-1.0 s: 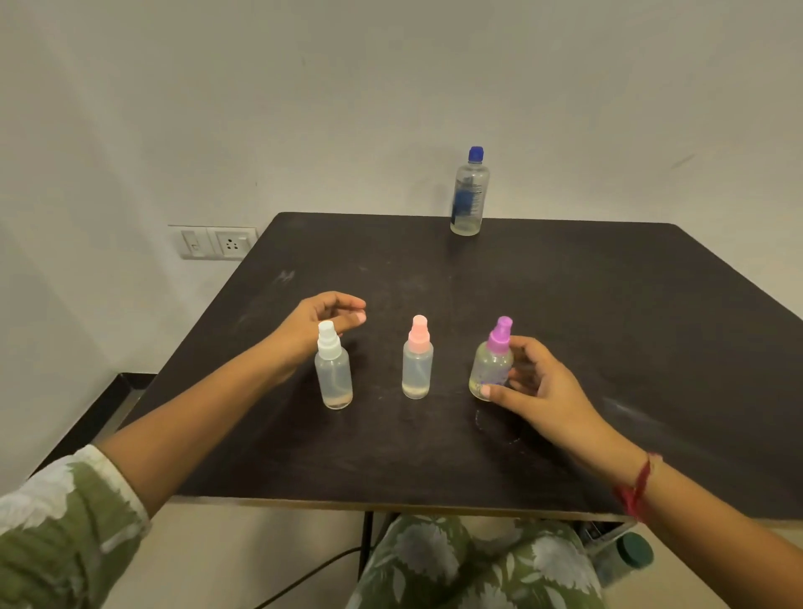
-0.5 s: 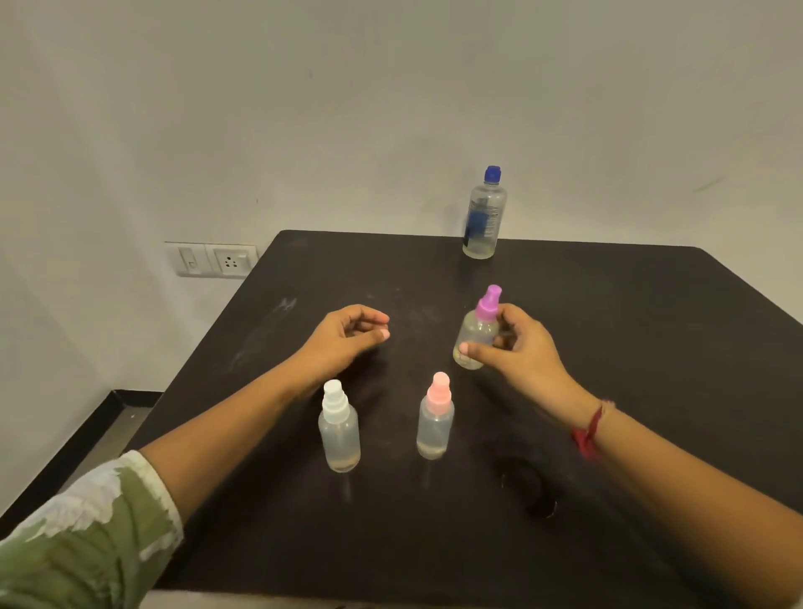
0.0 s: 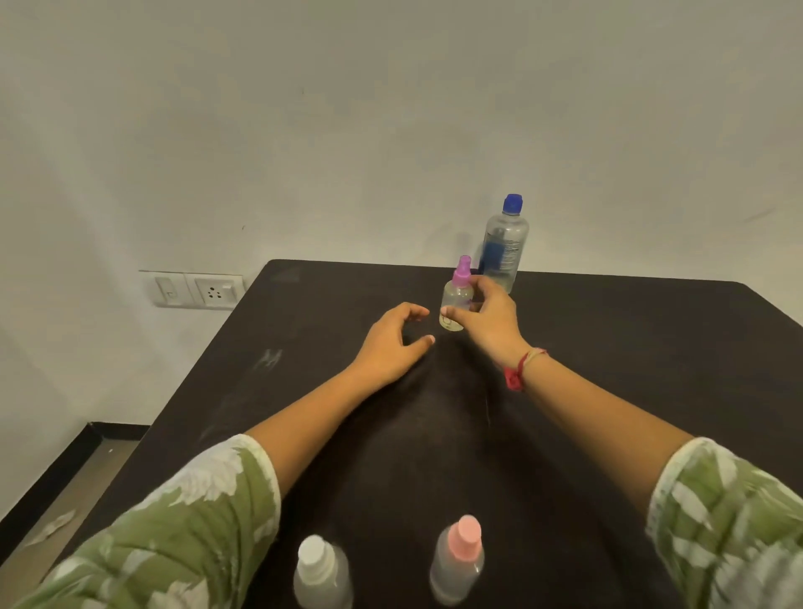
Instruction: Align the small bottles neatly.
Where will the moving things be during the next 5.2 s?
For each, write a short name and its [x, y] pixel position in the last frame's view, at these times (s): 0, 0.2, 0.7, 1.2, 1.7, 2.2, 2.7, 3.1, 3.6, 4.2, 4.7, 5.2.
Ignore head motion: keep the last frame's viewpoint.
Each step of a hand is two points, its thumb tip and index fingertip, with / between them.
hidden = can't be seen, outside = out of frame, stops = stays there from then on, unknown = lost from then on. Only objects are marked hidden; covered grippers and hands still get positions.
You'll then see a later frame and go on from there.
small spray bottle with purple cap: [458, 296] [458, 288] [455, 274] [452, 262] stops
small spray bottle with pink cap: [459, 561] [459, 561] [459, 561] [459, 561] [459, 561] [459, 561] [457, 552] [443, 517] [409, 325] [407, 284] [411, 269] [408, 257]
left hand: [432, 336]/[429, 312] [439, 328]/[436, 301] [442, 320]/[442, 284] [437, 306]/[438, 274] [423, 310]/[426, 279] [338, 411]/[350, 390] [283, 506]/[312, 484] [306, 468]/[324, 454] [351, 354]/[361, 343] [383, 319]/[382, 298] [388, 314]/[402, 283] [389, 307]/[397, 273]
right hand: [440, 308]/[457, 282] [442, 299]/[463, 270] [446, 284]/[466, 265] [444, 273]/[460, 256] [450, 310]/[457, 286] [532, 503]/[490, 449] outside/[457, 538] [437, 566]/[444, 507] [396, 345]/[414, 313] [401, 297]/[412, 276] [406, 281]/[417, 265] [404, 267]/[415, 252]

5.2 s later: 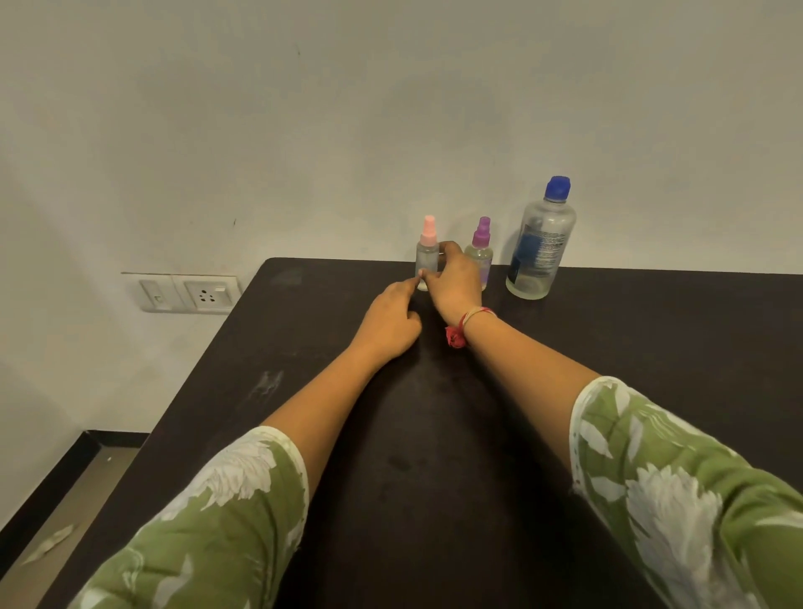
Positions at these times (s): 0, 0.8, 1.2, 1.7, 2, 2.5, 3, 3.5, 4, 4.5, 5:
small spray bottle with white cap: outside outside outside outside outside [361, 472] [384, 294] [387, 266] [390, 256] stops
left hand: [408, 316]/[416, 275] [383, 398]/[393, 376] [278, 585]/[330, 561] outside outside [379, 548]/[366, 469] [391, 324]/[378, 290] [389, 288]/[381, 262] [392, 281]/[382, 253] [406, 287]/[387, 263] [406, 281]/[388, 262]
right hand: [424, 267]/[436, 249] [449, 474]/[441, 462] outside outside outside [353, 544]/[367, 478] [379, 316]/[391, 293] [390, 284]/[396, 268] [395, 279]/[402, 269] [475, 287]/[489, 268] [467, 275]/[482, 264]

